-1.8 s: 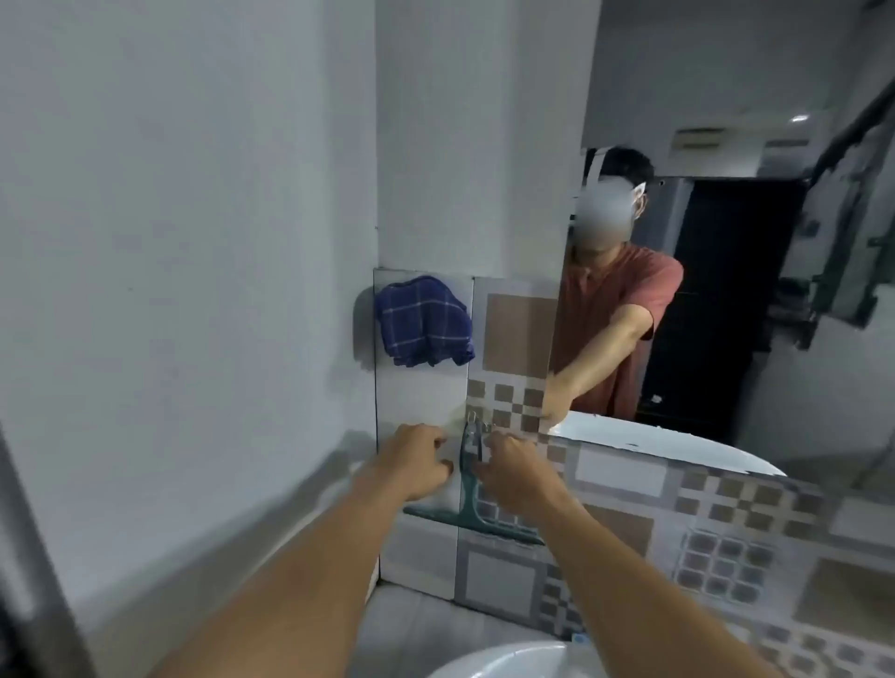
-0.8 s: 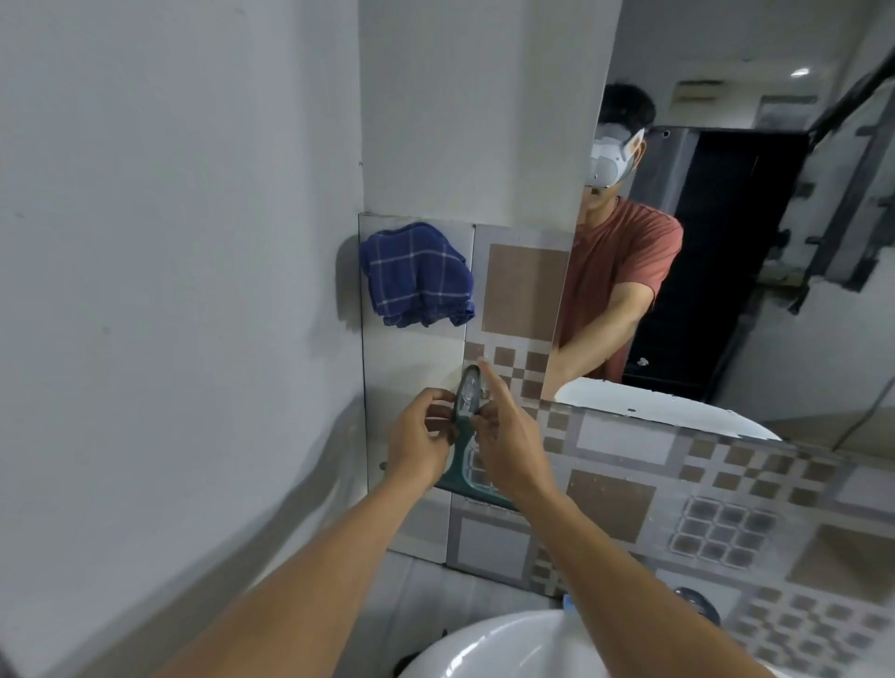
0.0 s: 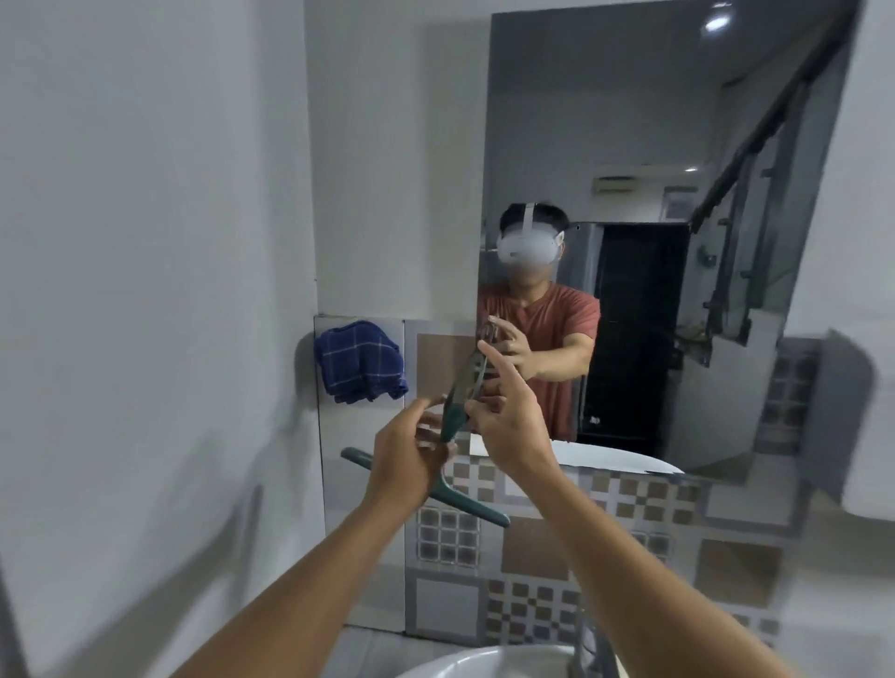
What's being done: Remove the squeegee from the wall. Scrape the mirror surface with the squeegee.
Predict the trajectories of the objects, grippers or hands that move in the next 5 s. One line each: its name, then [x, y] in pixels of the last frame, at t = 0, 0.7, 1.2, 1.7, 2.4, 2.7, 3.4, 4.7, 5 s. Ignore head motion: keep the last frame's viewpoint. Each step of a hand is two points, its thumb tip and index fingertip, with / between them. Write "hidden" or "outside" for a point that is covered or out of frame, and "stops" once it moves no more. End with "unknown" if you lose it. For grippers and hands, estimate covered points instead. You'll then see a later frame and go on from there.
teal squeegee: [441, 450] [527, 310] [566, 188] [551, 126] [652, 98] [716, 84] [771, 127] [600, 207] [562, 216]
left hand: [460, 436]/[445, 404] [540, 316]/[580, 284] [582, 271]/[584, 252] [544, 327]/[552, 267] [540, 336]/[550, 271] [540, 338]/[549, 273] [539, 336]/[546, 277] [521, 385]/[526, 320] [507, 420]/[511, 353]
right hand: [470, 404]/[481, 343] [593, 322]/[599, 269] [624, 216]/[620, 171] [595, 125]/[571, 102] [716, 108]/[699, 83] [774, 114]/[770, 80] [796, 194]/[809, 156] [559, 272]/[601, 227] [543, 292]/[561, 246]

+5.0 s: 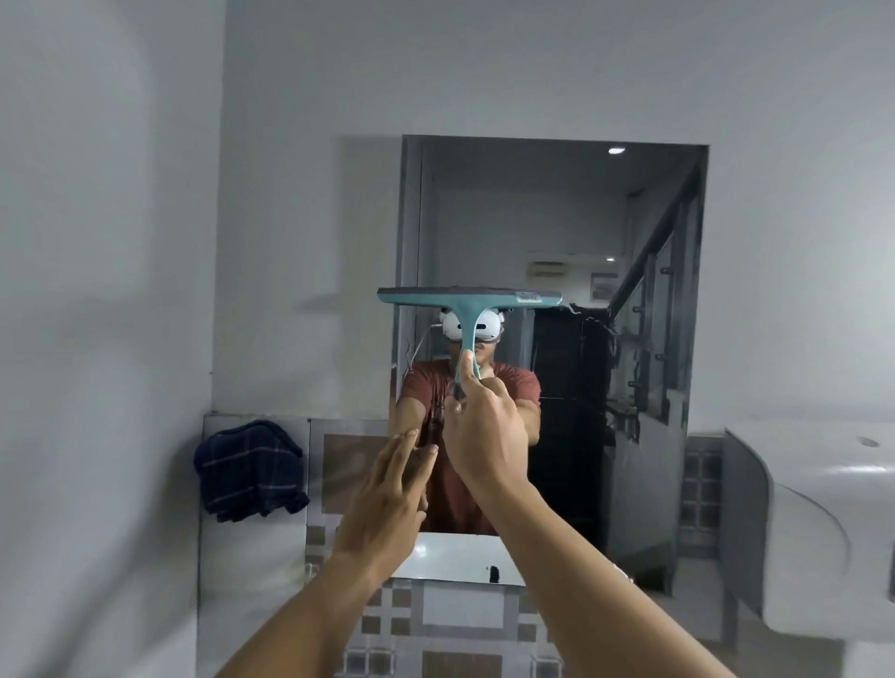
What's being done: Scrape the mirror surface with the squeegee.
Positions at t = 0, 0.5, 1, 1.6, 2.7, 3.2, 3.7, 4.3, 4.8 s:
teal squeegee: [468, 320] [499, 343] [555, 347] [640, 350] [499, 443] [485, 464] [578, 454] [625, 506] [610, 559]
left hand: [422, 534]/[427, 455] [412, 517]/[428, 451] [425, 480]/[430, 435] [445, 378]/[458, 322] [427, 343]/[444, 297] [442, 359]/[456, 306] [446, 364]/[458, 306] [445, 374]/[454, 320] [443, 373]/[454, 320]
right hand: [453, 395]/[471, 347] [549, 409]/[526, 360] [624, 385]/[594, 359] [686, 426]/[673, 373] [455, 500]/[502, 454] [528, 556]/[499, 479] [658, 521]/[603, 460] [641, 597]/[649, 522] [576, 625]/[615, 563]

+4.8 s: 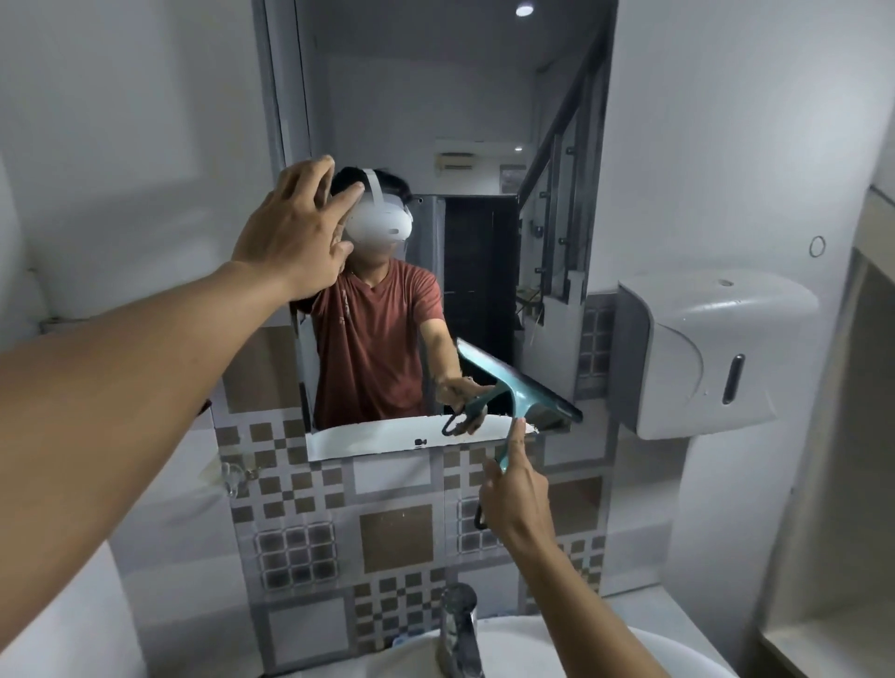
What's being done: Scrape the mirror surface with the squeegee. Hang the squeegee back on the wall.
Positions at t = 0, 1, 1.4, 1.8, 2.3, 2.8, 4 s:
teal squeegee: [520, 408] [426, 433] [404, 435] [361, 437] [369, 470] [375, 494] [434, 527]
left hand: [345, 248]/[350, 184] [336, 245]/[347, 183] [339, 247]/[348, 181] [332, 277]/[340, 216] [333, 276]/[340, 216] [329, 276]/[339, 216] [469, 496]/[474, 474]
right hand: [493, 465]/[524, 410] [378, 449]/[438, 425] [353, 461]/[414, 432] [327, 501]/[373, 438] [370, 541]/[391, 475] [372, 567]/[396, 496] [484, 497]/[490, 466]

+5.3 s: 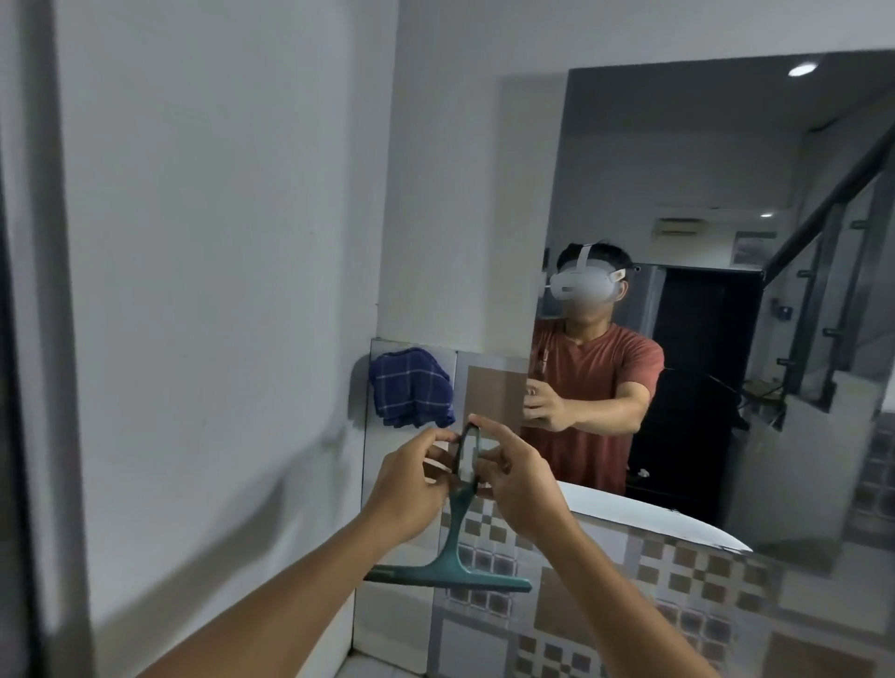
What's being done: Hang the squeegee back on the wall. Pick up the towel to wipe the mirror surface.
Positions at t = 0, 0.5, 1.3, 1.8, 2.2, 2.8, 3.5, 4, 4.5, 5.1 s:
teal squeegee: [453, 535] [430, 527] [438, 553] [439, 545] [439, 545] [439, 545] [439, 545] [439, 545] hidden hidden
blue plaid towel: [411, 389] [411, 389] [411, 389] [407, 381] [415, 382] [431, 388] [541, 375] [641, 291] [675, 178] [607, 160]
left hand: [459, 476]/[461, 434] [438, 487]/[447, 439] [439, 528]/[445, 482] [405, 391]/[401, 376] [408, 367]/[414, 353] [428, 371]/[420, 353] [544, 357]/[548, 336] [665, 237]/[656, 243] [597, 169]/[600, 165] [604, 320]/[584, 267]
right hand: [481, 463]/[470, 417] [457, 489]/[451, 440] [467, 517]/[456, 485] [443, 379]/[446, 372] [434, 380]/[434, 379] [451, 385]/[454, 375] [574, 345]/[578, 333] [677, 258]/[673, 254] [678, 203]/[711, 141] [583, 163]/[616, 109]

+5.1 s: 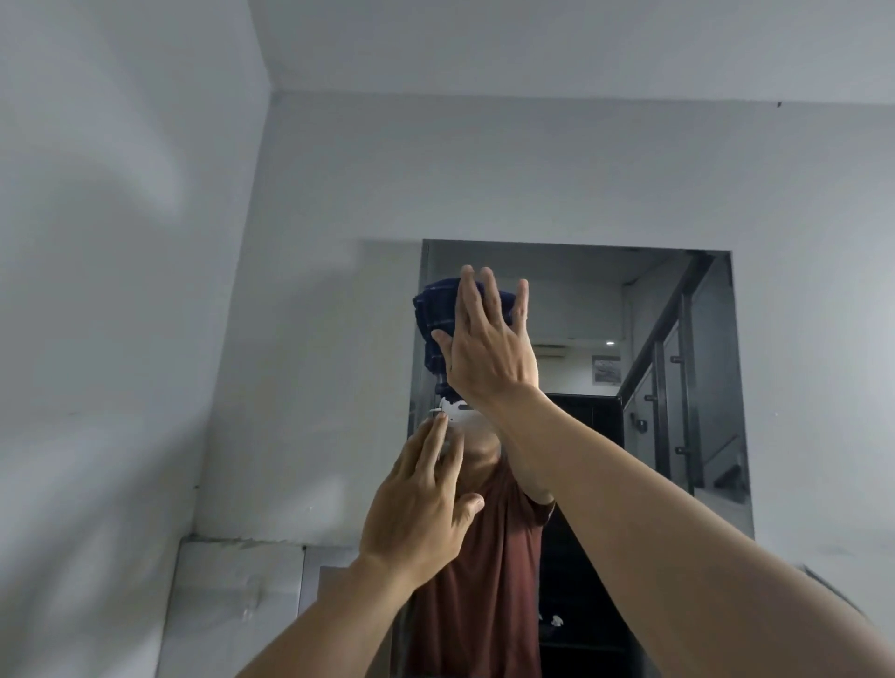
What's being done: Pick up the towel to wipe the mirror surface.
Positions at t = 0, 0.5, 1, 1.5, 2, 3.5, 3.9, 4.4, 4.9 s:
blue plaid towel: [459, 328] [435, 273] [536, 281] [663, 296] [620, 368] [634, 376] [689, 445] [562, 399] [456, 451]
left hand: [480, 495]/[453, 430] [478, 494]/[453, 432] [477, 497]/[452, 431] [476, 502]/[457, 425] [481, 489]/[458, 427] [471, 570]/[455, 495] [472, 569]/[451, 496] [477, 624]/[460, 540] [473, 629]/[452, 543]
right hand: [440, 325]/[466, 277] [426, 266]/[438, 228] [531, 270]/[546, 236] [669, 279]/[692, 245] [609, 353]/[628, 323] [626, 368]/[645, 326] [683, 436]/[710, 395] [531, 416]/[556, 366] [464, 485]/[434, 435]

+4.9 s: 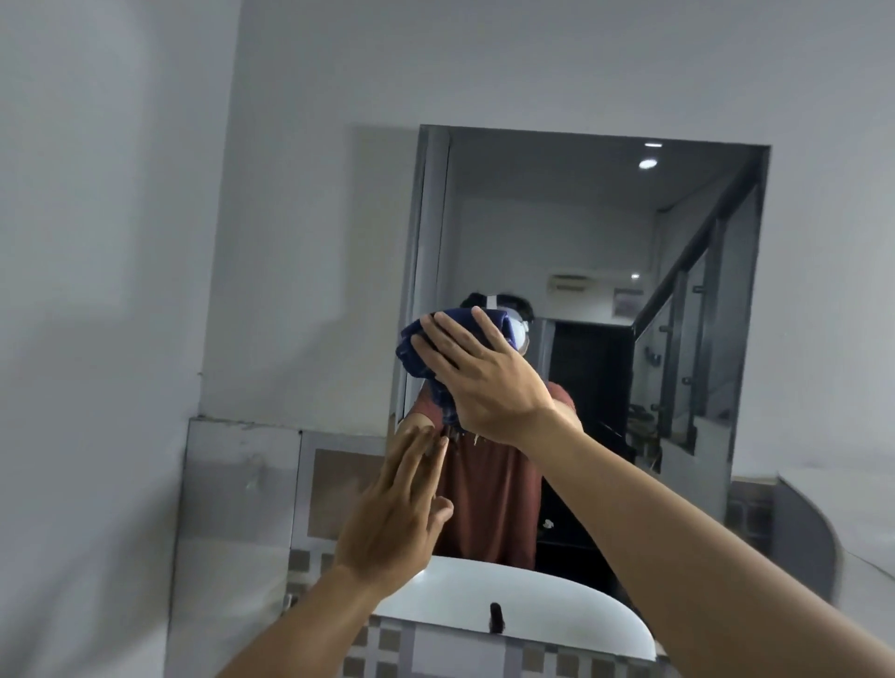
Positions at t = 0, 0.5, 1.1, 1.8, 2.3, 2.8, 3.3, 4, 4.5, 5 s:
blue plaid towel: [450, 358] [588, 388] [678, 428] [444, 436] [533, 489] [663, 519] [607, 574] [446, 565] [603, 583] [650, 648]
left hand: [452, 509]/[437, 436] [451, 504]/[442, 440] [483, 348]/[483, 286] [476, 331]/[481, 271] [473, 403]/[473, 346] [474, 415]/[475, 354] [456, 418]/[458, 356] [454, 417]/[456, 360] [459, 459]/[460, 395] [450, 436]/[455, 376]
right hand: [449, 383]/[424, 336] [570, 392]/[572, 342] [663, 418]/[691, 378] [418, 455]/[418, 399] [504, 500]/[511, 448] [639, 514]/[680, 472] [565, 577]/[607, 525] [428, 593]/[412, 535] [572, 590]/[590, 531] [621, 651]/[645, 594]

